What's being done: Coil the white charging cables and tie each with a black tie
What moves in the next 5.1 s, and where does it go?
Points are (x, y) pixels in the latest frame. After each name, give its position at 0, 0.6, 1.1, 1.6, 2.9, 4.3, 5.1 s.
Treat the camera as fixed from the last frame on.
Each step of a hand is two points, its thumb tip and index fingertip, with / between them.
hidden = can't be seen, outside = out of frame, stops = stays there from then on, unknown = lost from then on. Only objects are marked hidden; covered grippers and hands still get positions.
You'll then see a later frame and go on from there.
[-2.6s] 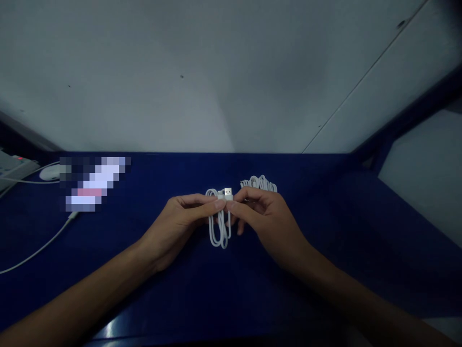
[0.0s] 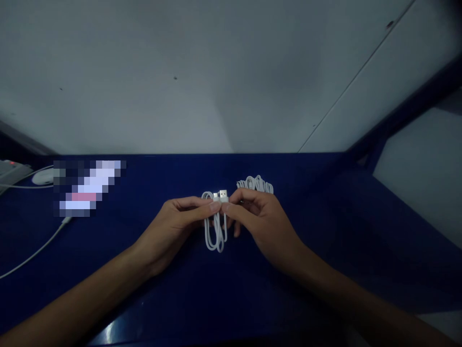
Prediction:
white USB charging cable: (215, 222) (215, 221) (214, 221) (214, 221) (212, 213) (214, 215) (214, 218)
left hand: (214, 205)/(223, 206) (216, 206)/(224, 207) (215, 207)/(222, 205) (215, 206)/(224, 205) (211, 199)/(218, 197) (213, 200)/(222, 199) (212, 202)/(220, 201)

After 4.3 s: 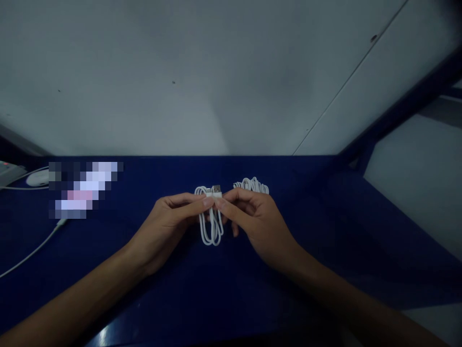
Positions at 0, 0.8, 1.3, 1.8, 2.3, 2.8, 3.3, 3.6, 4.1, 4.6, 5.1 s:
white USB charging cable: (210, 215) (210, 218) (211, 218) (210, 217) (210, 217) (211, 218) (210, 205) (211, 202) (216, 202) (211, 207) (215, 207)
left hand: (209, 200)/(218, 199) (209, 202)/(216, 202) (210, 201)/(217, 202) (208, 202)/(217, 203) (211, 202)/(219, 204) (212, 200)/(217, 206) (205, 189)/(212, 193) (199, 184)/(197, 191) (211, 195)/(218, 200) (211, 194)/(225, 201) (208, 192)/(220, 209)
right hand: (213, 205)/(215, 213) (214, 204)/(216, 214) (212, 207)/(216, 215) (212, 206)/(215, 214) (212, 207)/(216, 215) (212, 206)/(217, 215) (223, 189)/(220, 204) (239, 179)/(227, 190) (231, 182)/(225, 213) (220, 194)/(218, 229) (223, 189)/(221, 224)

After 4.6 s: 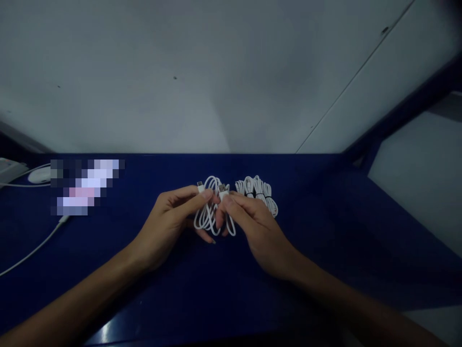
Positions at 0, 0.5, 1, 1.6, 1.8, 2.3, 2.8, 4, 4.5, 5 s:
left hand: (213, 192)/(227, 199) (210, 190)/(222, 207) (202, 183)/(227, 195) (212, 192)/(214, 201) (210, 190)/(214, 201) (211, 192)/(227, 196) (213, 195)/(231, 200) (213, 194)/(230, 197) (213, 196)/(229, 199) (212, 197)/(228, 202)
right hand: (223, 193)/(221, 228) (226, 187)/(223, 223) (231, 180)/(218, 216) (229, 184)/(212, 212) (228, 182)/(211, 206) (220, 198)/(226, 214) (214, 201)/(226, 218) (215, 201)/(222, 219) stops

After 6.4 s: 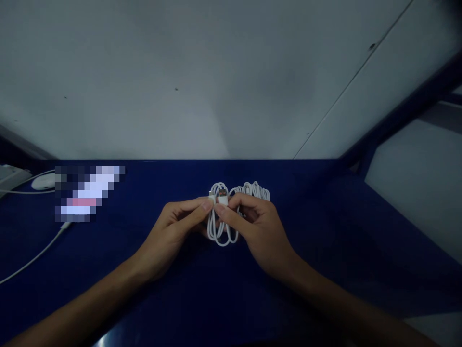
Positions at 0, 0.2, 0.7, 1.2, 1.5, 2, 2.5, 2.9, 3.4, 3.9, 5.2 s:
white USB charging cable: (222, 214) (219, 211) (214, 209) (214, 209) (215, 208) (216, 205) (213, 201) (213, 201) (212, 204) (213, 199) (213, 199)
left hand: (214, 204)/(229, 208) (212, 201)/(225, 204) (201, 185)/(204, 201) (215, 201)/(223, 194) (217, 205)/(225, 192) (208, 193)/(229, 195) (201, 188)/(217, 188) (212, 196)/(220, 190) (213, 202)/(214, 192) (208, 192)/(213, 190) (185, 182)/(206, 183)
right hand: (215, 207)/(223, 226) (219, 201)/(222, 221) (225, 194)/(224, 213) (233, 189)/(223, 192) (227, 194)/(218, 204) (226, 193)/(222, 212) (229, 189)/(217, 204) (231, 186)/(231, 221) (216, 198)/(205, 205) (227, 191)/(213, 192) (237, 183)/(223, 187)

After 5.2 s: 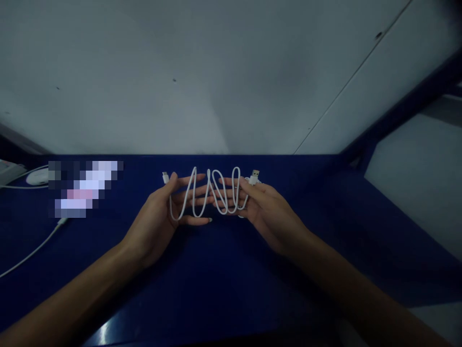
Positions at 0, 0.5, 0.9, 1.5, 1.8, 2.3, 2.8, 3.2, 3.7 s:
left hand: (182, 175)/(204, 177) (183, 177)/(204, 178) (183, 174)/(206, 175) (181, 174)/(204, 171) (181, 173)/(202, 169) stops

